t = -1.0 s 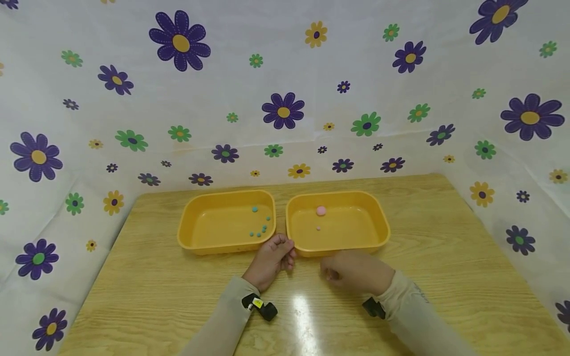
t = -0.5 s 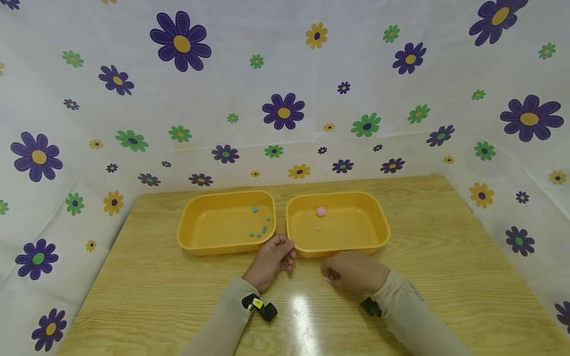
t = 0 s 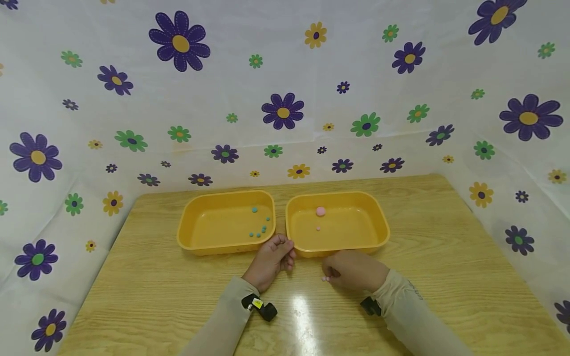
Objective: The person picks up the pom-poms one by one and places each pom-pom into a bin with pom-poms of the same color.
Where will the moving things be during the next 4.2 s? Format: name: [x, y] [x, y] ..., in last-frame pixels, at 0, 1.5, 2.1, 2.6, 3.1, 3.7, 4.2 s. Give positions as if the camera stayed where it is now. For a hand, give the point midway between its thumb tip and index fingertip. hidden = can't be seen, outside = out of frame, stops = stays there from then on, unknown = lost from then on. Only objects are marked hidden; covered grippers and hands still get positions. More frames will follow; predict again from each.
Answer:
small pink pom-pom: [330, 275] [330, 265] [343, 239] [343, 234] [344, 233] [343, 234] [343, 228]
right hand: [328, 276] [330, 268] [342, 239] [343, 234] [344, 234] [343, 236] [343, 229]

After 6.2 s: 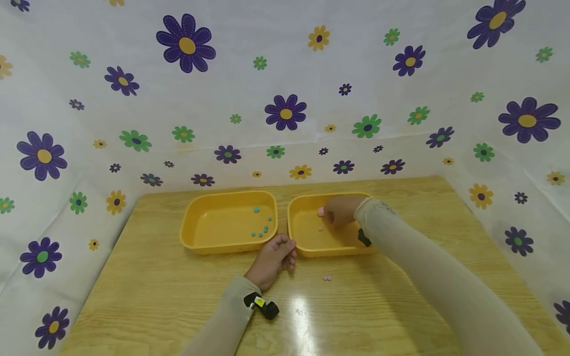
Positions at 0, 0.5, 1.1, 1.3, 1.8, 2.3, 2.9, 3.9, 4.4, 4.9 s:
small pink pom-pom: [330, 278] [330, 278] [330, 278] [330, 278] [330, 278] [330, 278] [330, 278] [328, 276] [329, 275] [328, 266]
right hand: [333, 223] [335, 217] [346, 229] [340, 237] [335, 251] [332, 260] [327, 274] stops

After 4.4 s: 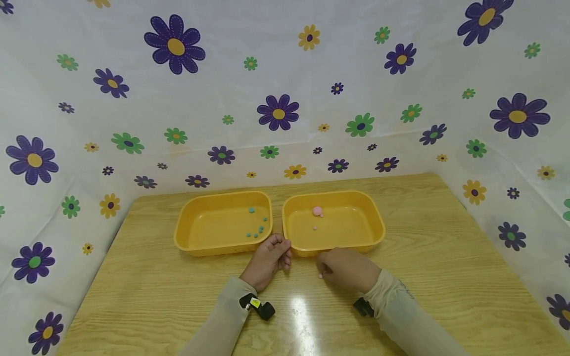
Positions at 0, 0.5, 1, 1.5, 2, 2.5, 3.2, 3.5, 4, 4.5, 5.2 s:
small pink pom-pom: [323, 274] [323, 266] [322, 257] [335, 235] [339, 231] [340, 230] [339, 229] [339, 229] [340, 225] [342, 208] hidden
right hand: [324, 271] [324, 272] [323, 259] [334, 236] [339, 232] [341, 230] [341, 230] [341, 231] [341, 226] [343, 210] [334, 207]

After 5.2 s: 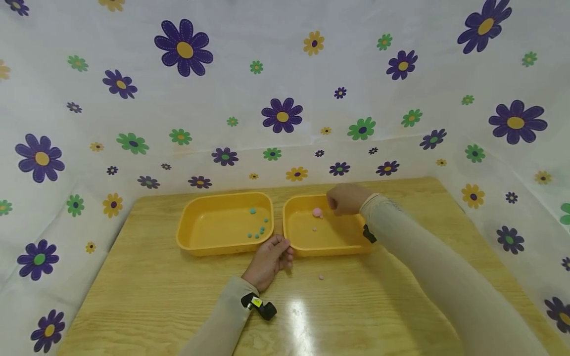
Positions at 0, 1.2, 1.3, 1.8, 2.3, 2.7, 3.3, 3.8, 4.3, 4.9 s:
right hand: [336, 209] [329, 221] [333, 219] [342, 223] [337, 238] [329, 253] [321, 273] stops

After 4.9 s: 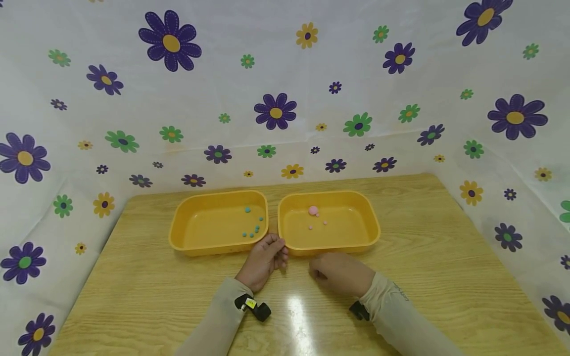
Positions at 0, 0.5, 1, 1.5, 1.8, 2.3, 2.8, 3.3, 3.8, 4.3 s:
small pink pom-pom: hidden hidden [313, 270] [329, 242] [338, 228] [338, 225] [338, 225] [338, 224] [338, 221] [338, 214]
right hand: [319, 275] [317, 274] [314, 272] [330, 241] [339, 229] [339, 225] [338, 225] [338, 224] [338, 221] [339, 214]

